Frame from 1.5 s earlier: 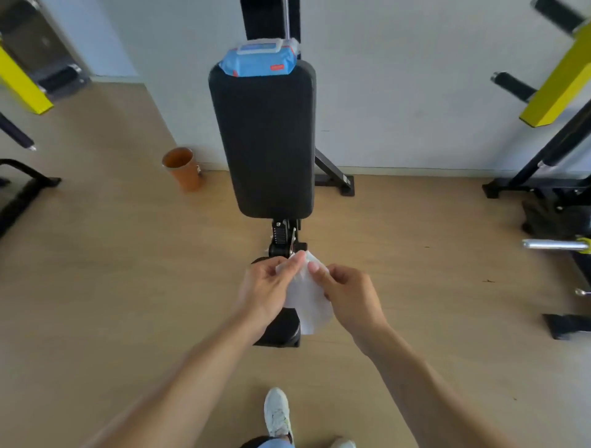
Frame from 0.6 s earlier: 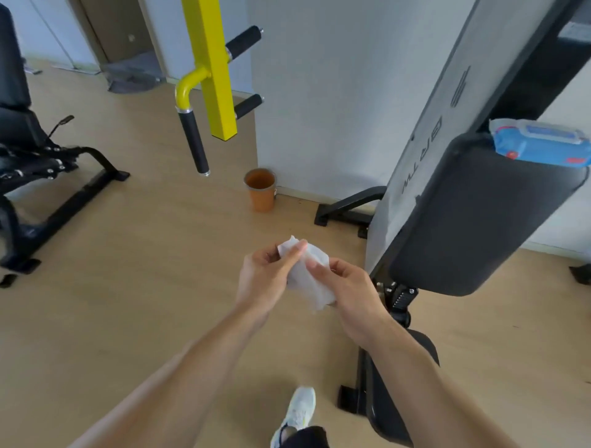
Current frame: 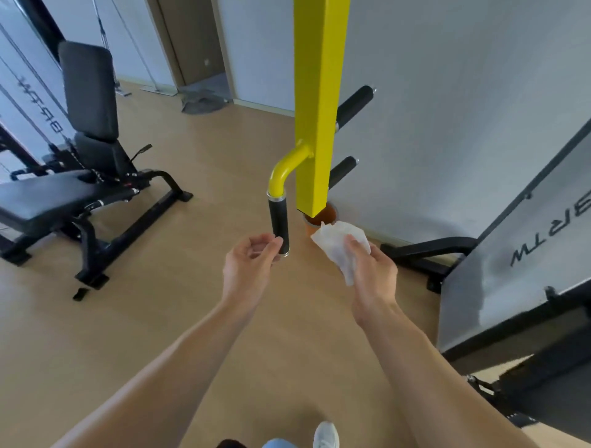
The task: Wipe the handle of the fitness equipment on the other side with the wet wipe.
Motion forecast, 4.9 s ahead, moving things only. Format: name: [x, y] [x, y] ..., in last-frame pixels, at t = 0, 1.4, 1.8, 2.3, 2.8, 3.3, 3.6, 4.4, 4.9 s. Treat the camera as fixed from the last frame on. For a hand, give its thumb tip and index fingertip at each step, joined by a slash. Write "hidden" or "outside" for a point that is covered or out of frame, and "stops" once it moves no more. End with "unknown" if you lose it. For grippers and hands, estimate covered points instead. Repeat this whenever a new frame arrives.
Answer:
white wet wipe: [339, 246] [280, 213] [268, 192] [276, 213] [264, 220] [264, 216] [269, 205] [277, 213] [281, 234]
left hand: [279, 238]/[277, 238] [274, 216]/[272, 206] [262, 179]/[269, 173] [267, 189]/[270, 182] [266, 191]/[285, 187] [262, 189]/[282, 188] [261, 187]/[284, 186] [268, 191]/[291, 188] [270, 192]/[292, 190]
right hand: [348, 238]/[349, 241] [280, 219]/[288, 214] [269, 189]/[290, 195] [277, 201]/[282, 204] [252, 206]/[289, 208] [259, 200]/[283, 212] [268, 190]/[287, 201] [280, 197]/[292, 205] [279, 222]/[291, 229]

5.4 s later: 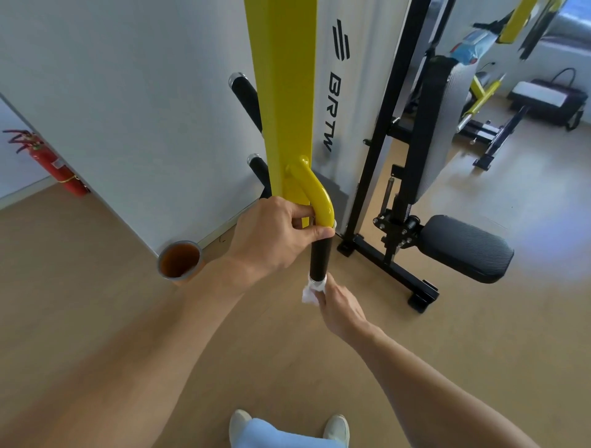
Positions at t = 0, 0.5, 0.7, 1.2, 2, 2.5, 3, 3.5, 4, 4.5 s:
white wet wipe: [313, 291] [227, 246] [185, 218] [250, 169] [267, 182] [253, 174] [258, 173] [257, 174] [257, 173] [264, 177]
left hand: [335, 225]/[322, 212] [221, 212]/[229, 213] [181, 195]/[192, 204] [237, 152]/[246, 146] [250, 157]/[259, 159] stops
right hand: [313, 288]/[316, 284] [217, 240]/[233, 242] [194, 204]/[185, 214] [245, 184]/[261, 162] [247, 205]/[280, 183] [238, 188]/[268, 170] [256, 173]/[272, 171] [257, 174]/[269, 176] [237, 181]/[271, 171] [257, 179]/[272, 179]

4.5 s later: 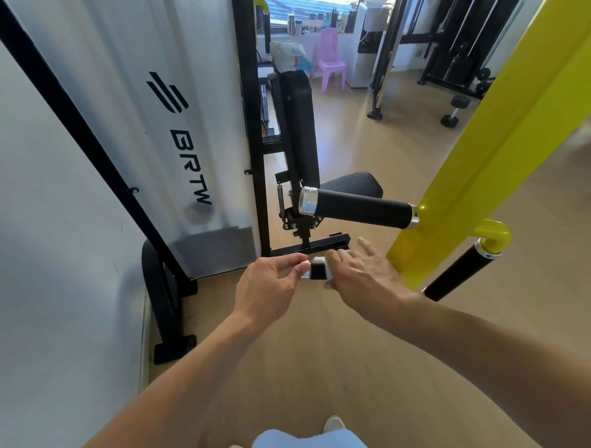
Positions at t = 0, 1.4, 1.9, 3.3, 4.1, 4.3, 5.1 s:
white wet wipe: [325, 267] [339, 211] [347, 191] [346, 198] [329, 196] [371, 201] [327, 195]
left hand: [309, 260]/[309, 254] [317, 185]/[326, 177] [316, 184]/[317, 166] [309, 184]/[320, 172] stops
right hand: [327, 275]/[332, 261] [316, 231]/[341, 181] [342, 210]/[360, 198] [322, 228]/[328, 194] [316, 215]/[336, 193] [377, 207]/[388, 187] [326, 214]/[348, 192]

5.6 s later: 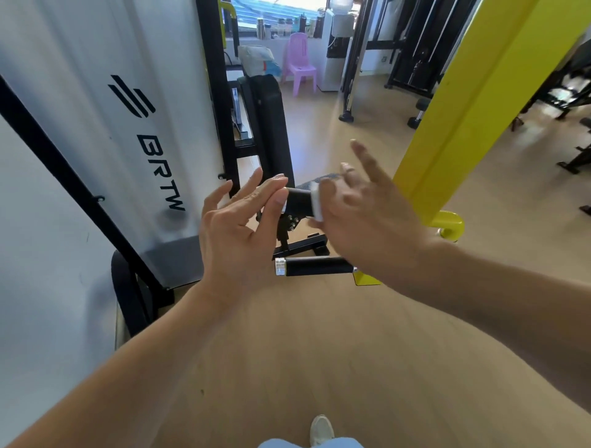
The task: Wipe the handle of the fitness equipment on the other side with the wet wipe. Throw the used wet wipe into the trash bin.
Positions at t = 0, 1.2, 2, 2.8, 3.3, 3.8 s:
white wet wipe: [316, 201] [302, 205] [307, 210] [255, 354] outside outside
left hand: [281, 192]/[287, 180] [293, 200]/[293, 183] [282, 196]/[276, 179] [226, 341]/[232, 331] outside outside
right hand: [312, 213]/[336, 191] [311, 217]/[333, 202] [328, 208]/[333, 200] [228, 359]/[249, 350] outside outside

